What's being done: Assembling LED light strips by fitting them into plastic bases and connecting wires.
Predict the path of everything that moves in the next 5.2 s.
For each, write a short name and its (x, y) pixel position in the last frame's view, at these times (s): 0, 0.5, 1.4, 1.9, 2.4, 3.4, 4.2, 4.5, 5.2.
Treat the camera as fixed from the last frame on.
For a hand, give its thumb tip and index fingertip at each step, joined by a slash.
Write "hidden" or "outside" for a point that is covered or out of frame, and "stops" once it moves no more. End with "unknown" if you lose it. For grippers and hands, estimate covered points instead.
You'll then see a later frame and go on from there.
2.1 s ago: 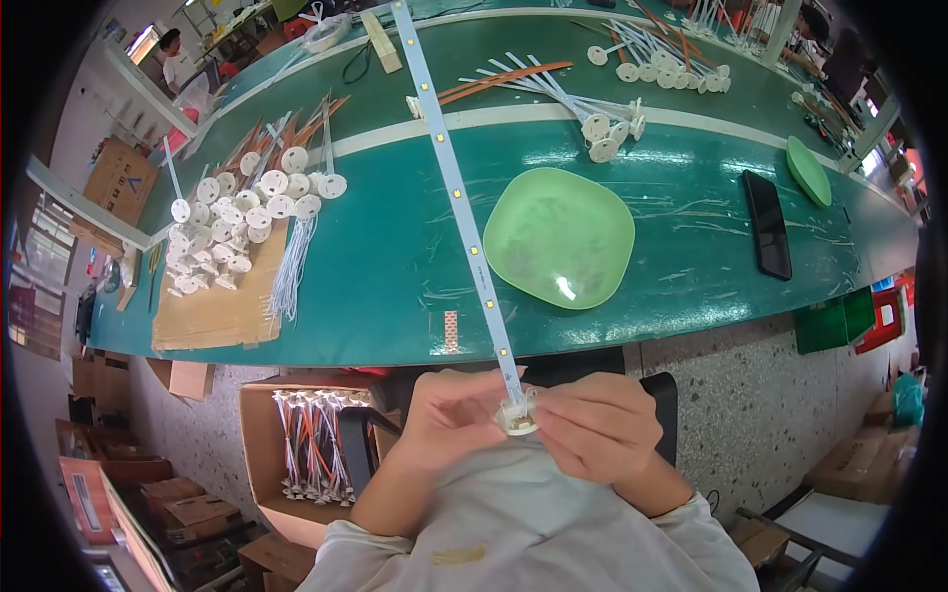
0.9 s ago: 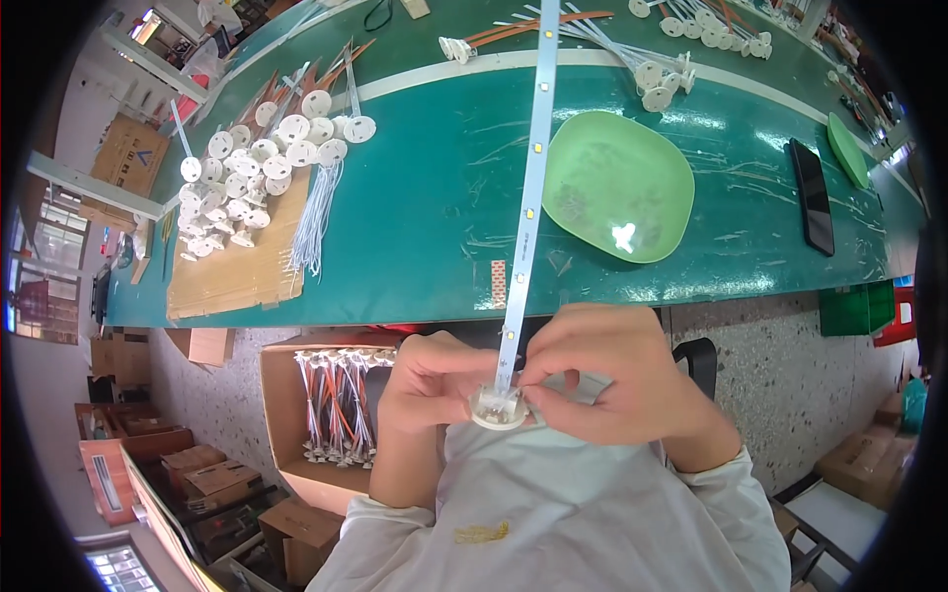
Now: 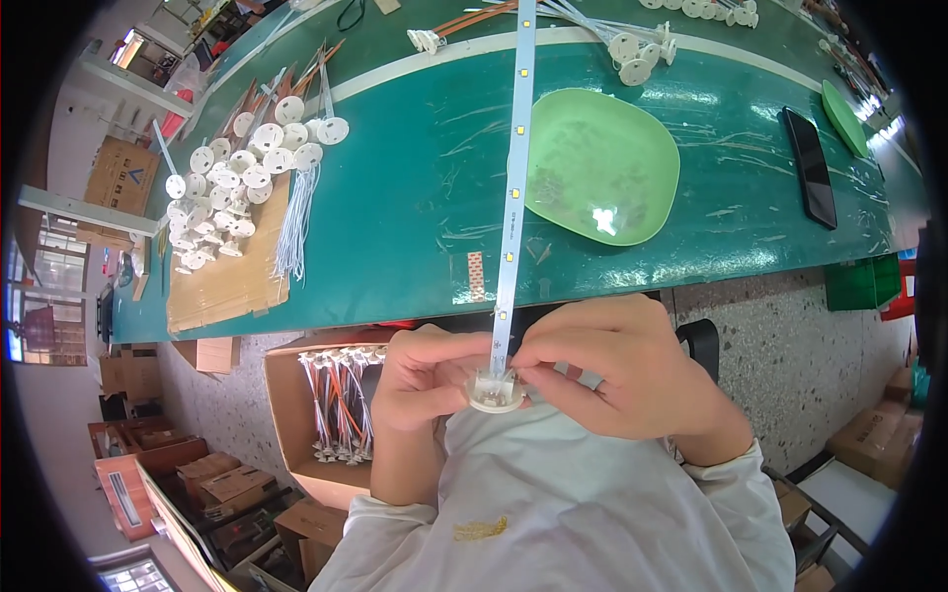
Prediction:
LED strip with white round base: (515, 204) (527, 213) (430, 178) (346, 197) (366, 191) (344, 258) (407, 325) (395, 327) (370, 265)
left hand: (462, 403)/(499, 336) (475, 402)/(502, 329) (436, 374)/(454, 291) (406, 337)/(407, 259) (446, 352)/(445, 272) (441, 406)/(429, 285) (489, 408)/(475, 308) (510, 407)/(492, 311) (535, 405)/(531, 331)
right hand: (533, 372)/(525, 364) (546, 365)/(539, 363) (865, 261)/(862, 263) (684, 294)/(699, 271) (589, 348)/(586, 344) (549, 377)/(548, 372) (559, 371)/(566, 365) (558, 364)/(562, 360) (571, 382)/(561, 362)

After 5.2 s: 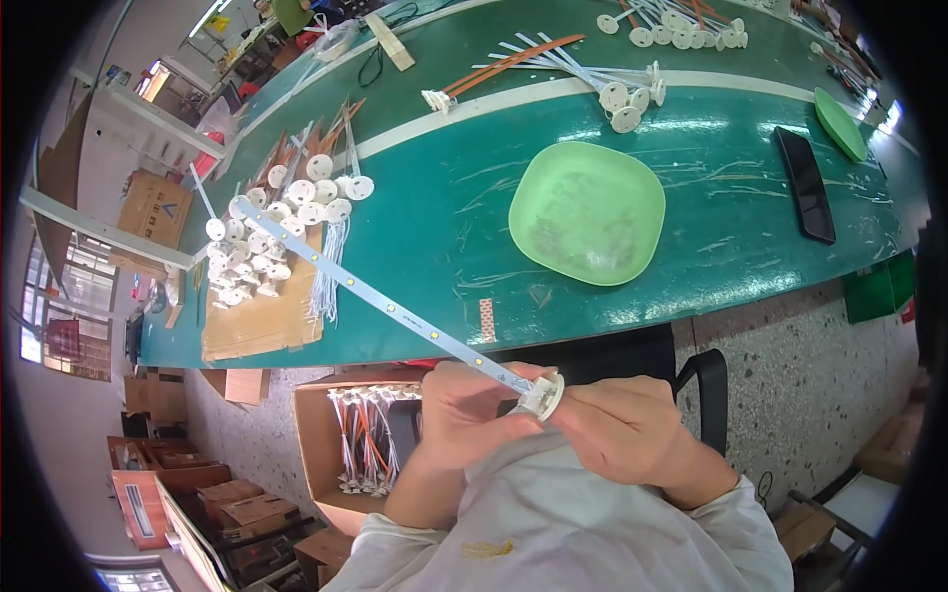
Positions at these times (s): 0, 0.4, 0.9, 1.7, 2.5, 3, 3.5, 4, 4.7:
LED strip with white round base: (394, 311) (394, 276) (609, 206) (544, 249) hidden hidden hidden hidden hidden
LED strip with white round base: (496, 70) (496, 70) (496, 70) (496, 70) (496, 70) (503, 68) (414, 61) (485, 245) (476, 249)
left hand: (534, 430)/(533, 367) (545, 400)/(536, 367) (552, 401)/(541, 382) (518, 459)/(552, 413) (276, 219)/(264, 218) (450, 102)/(442, 95) (433, 134)/(443, 156) (504, 380)/(554, 351) (505, 421)/(542, 362)
right hand: (568, 412)/(555, 393) (589, 392)/(603, 362) (562, 364)/(567, 362) (790, 278)/(786, 266) (804, 245)/(805, 251) (775, 233)/(778, 235) (763, 246)/(773, 243) (551, 402)/(554, 388) (551, 406)/(550, 397)

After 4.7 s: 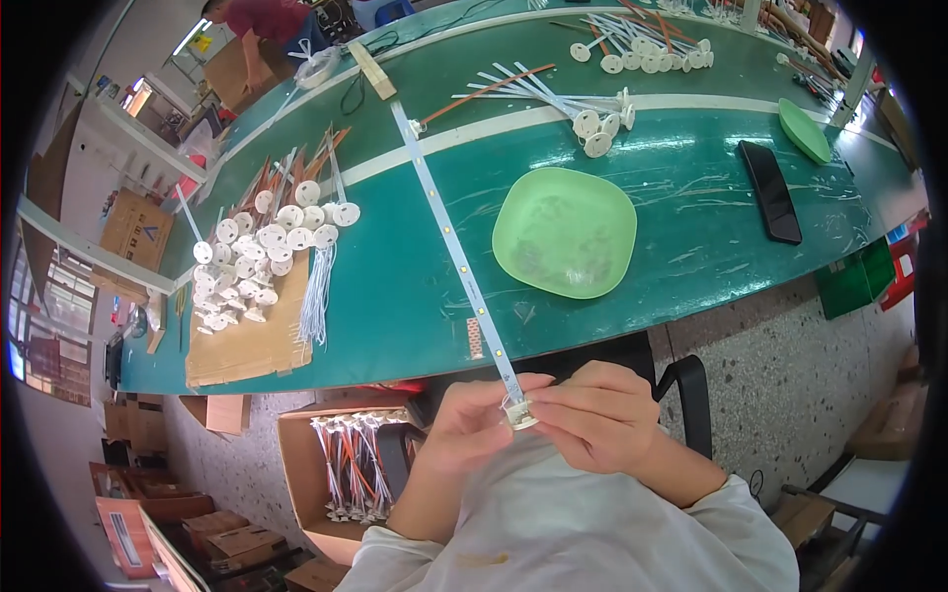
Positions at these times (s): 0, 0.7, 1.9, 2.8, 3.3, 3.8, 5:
LED strip with white round base: (464, 271) (404, 271) (416, 314) (450, 346) (449, 371) (457, 368) (433, 333)
left hand: (498, 431)/(529, 375) (480, 419)/(503, 351) (453, 389)/(463, 311) (486, 414)/(482, 339) (534, 441)/(503, 380) (542, 441)/(521, 387) (559, 442)/(559, 373)
right hand: (542, 413)/(541, 403) (576, 265)/(569, 255) (539, 436)/(526, 416) (572, 411)/(579, 406) (553, 409)/(555, 401) (559, 417)/(565, 405) (591, 426)/(593, 410)

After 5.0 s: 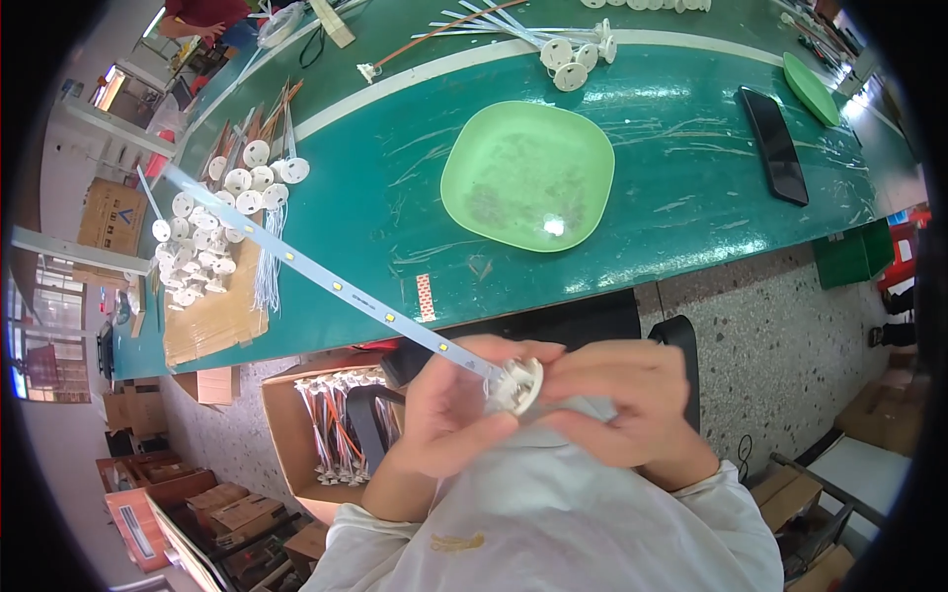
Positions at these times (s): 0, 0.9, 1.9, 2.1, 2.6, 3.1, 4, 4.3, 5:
LED strip with white round base: (355, 297) (401, 396) hidden hidden hidden hidden hidden hidden hidden
LED strip with white round base: (432, 33) (432, 33) (432, 33) (432, 33) (444, 29) outside (446, 220) (451, 206) (469, 193)
left hand: (514, 422)/(513, 341) (526, 410)/(535, 339) (202, 189)/(188, 199) (286, 182)/(254, 165) (433, 252)/(411, 225) (396, 242)/(367, 213) (525, 384)/(580, 344) (508, 375)/(553, 324) (515, 381)/(539, 313)
right hand: (553, 404)/(552, 387) (532, 395)/(531, 382) (683, 157)/(693, 162) (679, 123)/(685, 113) (419, 50)/(412, 43) (386, 69)/(384, 58) (564, 391)/(581, 374) (546, 364)/(551, 364) (556, 366)/(554, 364)

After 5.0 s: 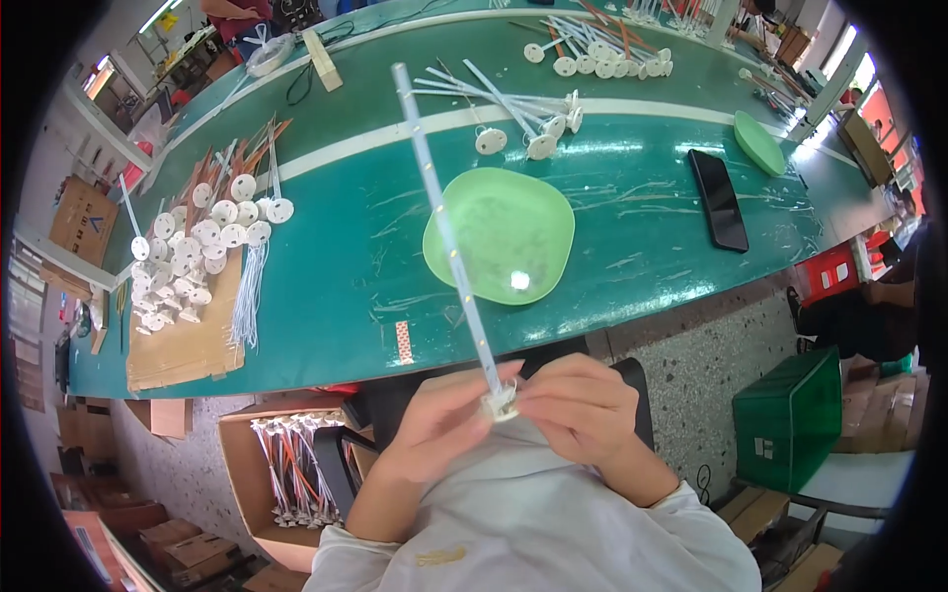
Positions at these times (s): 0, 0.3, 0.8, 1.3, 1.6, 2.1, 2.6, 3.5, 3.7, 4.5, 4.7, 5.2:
LED strip with white round base: (453, 255) (353, 226) (323, 213) (323, 211) (326, 212) (312, 266) (398, 251) (368, 248) (354, 245) (401, 361) (445, 387) (416, 394)
left hand: (489, 418)/(509, 360) (433, 360)/(444, 314) (428, 333)/(428, 291) (429, 333)/(430, 292) (428, 328)/(429, 288) (391, 386)/(424, 291) (385, 376)/(446, 299) (398, 398)/(439, 318) (398, 363)/(436, 314) (503, 356)/(483, 293) (511, 402)/(496, 325) (501, 439)/(485, 352)
right hand: (525, 405)/(525, 402) (525, 346)/(531, 335) (531, 281)/(515, 271) (533, 242)/(533, 245) (523, 229)/(523, 235) (496, 367)/(497, 361) (500, 384)/(501, 375) (501, 399)/(511, 392) (499, 398)/(507, 393) (677, 317)/(670, 318) (581, 370)/(590, 371) (544, 396)/(550, 395)

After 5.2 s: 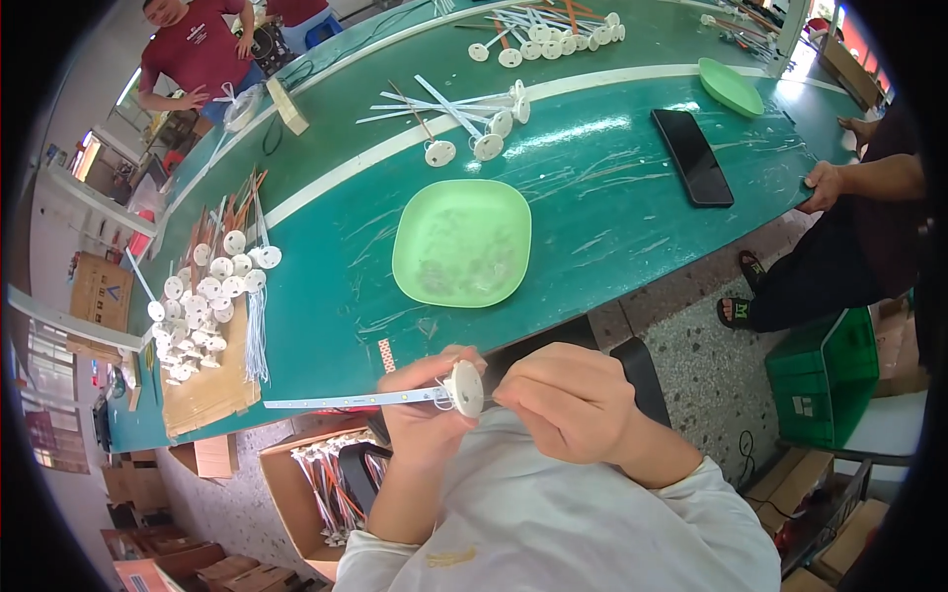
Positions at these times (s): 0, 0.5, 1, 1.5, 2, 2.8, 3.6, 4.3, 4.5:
LED strip with white round base: (373, 400) (371, 391) (350, 355) (183, 216) hidden hidden hidden hidden hidden
left hand: (474, 436)/(446, 355) (491, 420)/(461, 342) (482, 422)/(467, 344) (263, 286)/(252, 255) (210, 273)/(210, 268) (368, 401)/(353, 388) (383, 433)/(364, 413) (391, 133)/(398, 155) (408, 133)/(413, 153)
right hand: (510, 390)/(510, 389) (520, 380)/(522, 375) (495, 401)/(497, 389) (545, 262)/(554, 257) (580, 228)/(588, 224) (615, 390)/(624, 373) (605, 358)/(617, 340) (457, 127)/(474, 123) (451, 150)/(479, 145)

